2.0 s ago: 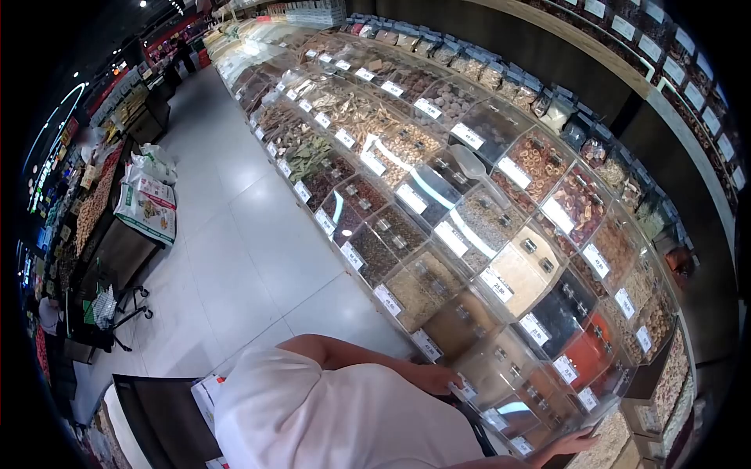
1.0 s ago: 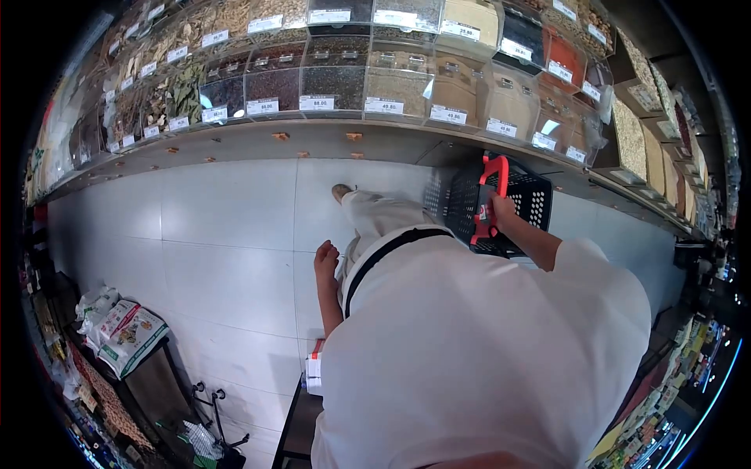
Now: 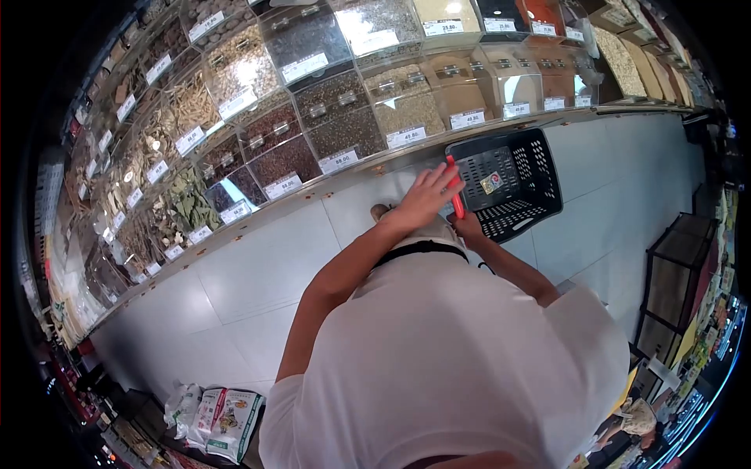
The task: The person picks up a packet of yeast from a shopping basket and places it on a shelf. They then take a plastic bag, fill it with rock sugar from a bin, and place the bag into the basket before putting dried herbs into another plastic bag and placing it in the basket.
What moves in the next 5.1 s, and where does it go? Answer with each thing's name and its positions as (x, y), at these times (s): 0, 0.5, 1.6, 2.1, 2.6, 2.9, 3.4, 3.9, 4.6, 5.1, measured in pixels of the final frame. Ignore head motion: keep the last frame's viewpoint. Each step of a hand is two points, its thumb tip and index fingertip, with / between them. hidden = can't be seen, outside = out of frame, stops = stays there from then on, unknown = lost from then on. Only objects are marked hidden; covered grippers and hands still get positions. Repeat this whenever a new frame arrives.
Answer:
black shopping basket with red handle: (505, 184) (478, 193) (431, 213) (401, 234) (367, 259) (336, 274) (305, 289) (281, 300) (249, 318) (210, 321)
left hand: (439, 200)/(457, 184) (406, 231)/(413, 227) (332, 269)/(337, 263) (303, 310)/(308, 307) (269, 322)/(272, 320) (237, 322)/(239, 320) (211, 331)/(214, 329) (206, 350)/(208, 349) (179, 346)/(179, 342) (149, 338)/(150, 337)
right hand: (447, 217)/(450, 217) (403, 241)/(413, 238) (333, 282)/(342, 277) (313, 322)/(320, 315) (277, 334)/(284, 329) (244, 333)/(251, 328) (222, 341)/(227, 336) (214, 362)/(217, 359) (183, 354)/(185, 350) (154, 348)/(156, 344)

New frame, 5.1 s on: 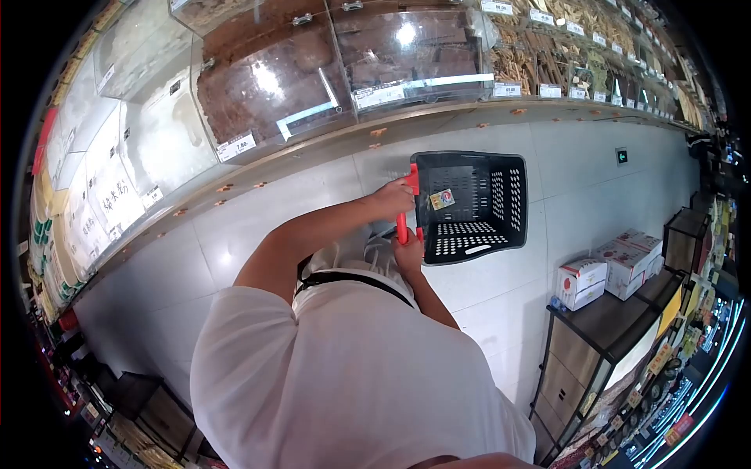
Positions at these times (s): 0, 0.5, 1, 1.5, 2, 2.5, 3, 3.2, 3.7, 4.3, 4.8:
black shopping basket with red handle: (468, 206) (427, 208) (414, 195) (406, 193) (407, 188) (404, 182) stops
yellow yeast packet: (441, 199) (441, 199) (441, 199) (441, 199) (441, 199) (413, 168) (420, 167) (417, 178) (404, 214) (120, 376) (80, 346)
left hand: (395, 214)/(401, 211) (367, 241)/(373, 237) (341, 211)/(347, 211) (332, 209)/(340, 197) (335, 201)/(344, 196) (322, 203)/(326, 205) (328, 201)/(337, 202) (336, 200)/(346, 197) (355, 205)/(338, 183) (186, 269)/(185, 265) (121, 271)/(121, 265)
right hand: (396, 239)/(398, 230) (369, 270)/(371, 257) (343, 246)/(349, 236) (375, 236)/(375, 231) (396, 209)/(394, 204) (385, 193)/(383, 186) (396, 195)/(397, 193) (405, 204)/(404, 201) (428, 191)/(431, 178) (200, 263)/(199, 255) (127, 267)/(129, 263)

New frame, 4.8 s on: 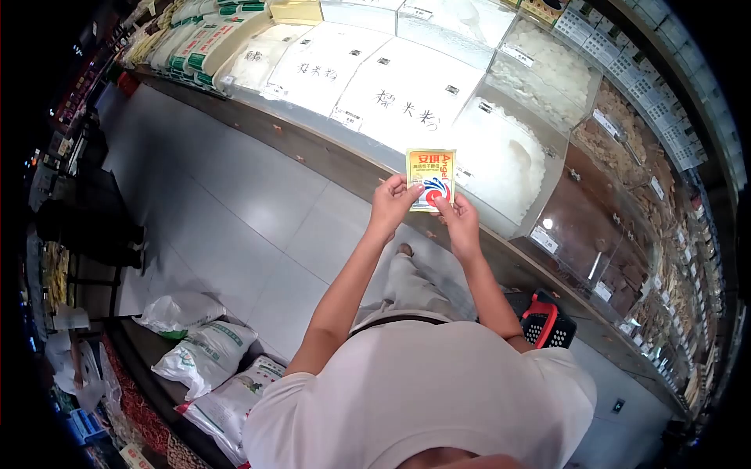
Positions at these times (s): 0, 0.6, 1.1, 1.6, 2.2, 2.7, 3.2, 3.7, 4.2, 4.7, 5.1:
yellow yeast packet: (431, 179) (397, 59) (389, 10) outside outside outside outside hidden hidden hidden hidden
left hand: (421, 186)/(421, 180) (392, 79)/(391, 77) (374, 49)/(371, 44) (318, 39)/(321, 35) (298, 34)/(302, 30) (302, 34)/(305, 30) (318, 34)/(324, 30) (371, 59)/(380, 65) (406, 116)/(416, 119) (397, 129)/(410, 141) (395, 146)/(404, 157)
right hand: (440, 197)/(436, 195) (411, 77)/(409, 78) (404, 29)/(406, 30) outside outside outside outside (343, 80)/(364, 72) (406, 111)/(419, 106) (383, 131)/(391, 120) (381, 146)/(386, 137)

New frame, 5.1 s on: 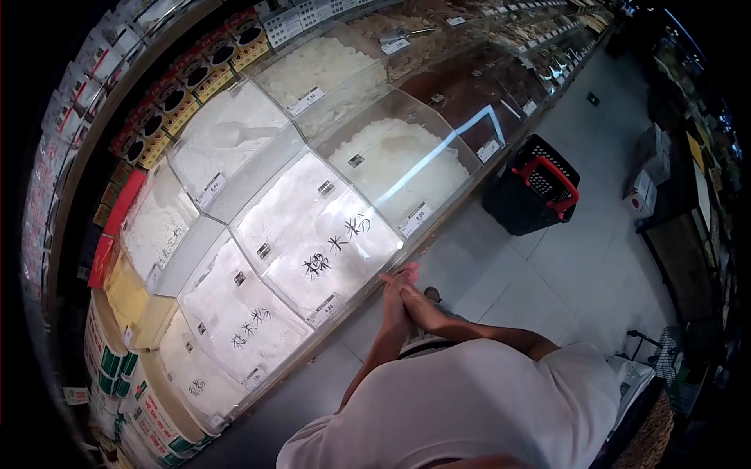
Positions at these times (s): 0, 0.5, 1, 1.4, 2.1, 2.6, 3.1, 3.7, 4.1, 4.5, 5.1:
black shopping basket with red handle: (530, 185) (530, 185) (530, 185) (530, 185) (560, 142) (566, 128) (558, 130) stops
clear plastic bag: hidden hidden hidden hidden (522, 62) (522, 62) (522, 62) (495, 45) (500, 35) (459, 54) (425, 71)
left hand: (403, 274)/(411, 266) (472, 237)/(472, 229) (563, 208)/(543, 200) (563, 170)/(538, 157) (489, 94)/(469, 82) (468, 78)/(448, 72) (467, 79)/(447, 72) (467, 78)/(448, 72) (467, 78)/(448, 71) (465, 76)/(450, 63) (449, 89)/(437, 76)
right hand: (399, 288)/(382, 280) (468, 253)/(451, 247) (553, 220)/(540, 212) (557, 181)/(557, 166) (560, 156)/(564, 153) (566, 130)/(570, 134) (529, 48)/(528, 44) (497, 43)/(500, 51) (510, 34)/(504, 37) (480, 58)/(472, 60) (438, 79)/(433, 75)

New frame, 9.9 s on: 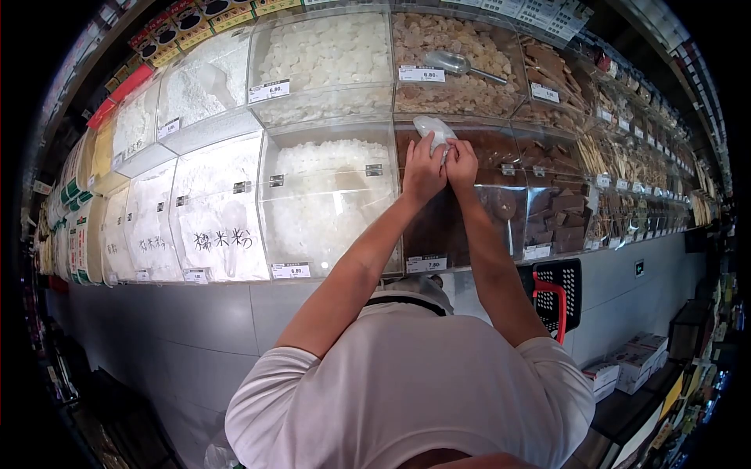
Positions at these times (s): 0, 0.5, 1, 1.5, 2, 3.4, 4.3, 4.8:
clear plastic bag: (434, 131) (434, 132) (446, 134) (442, 134) (450, 133) (443, 128) (436, 132) (422, 128)
left hand: (444, 163)/(443, 146) (437, 156)/(436, 144) (422, 149)/(426, 141) (420, 152)/(427, 142) (421, 144)/(400, 124) (409, 146)/(406, 137) (417, 146)/(412, 134) (442, 165)/(439, 140)
right hand: (453, 148)/(450, 140) (451, 142)/(459, 131) (474, 141)/(474, 137) (460, 138)/(469, 133) (495, 147)/(491, 147) (488, 144)/(481, 139) (474, 144)/(479, 141) (452, 145)/(459, 129)

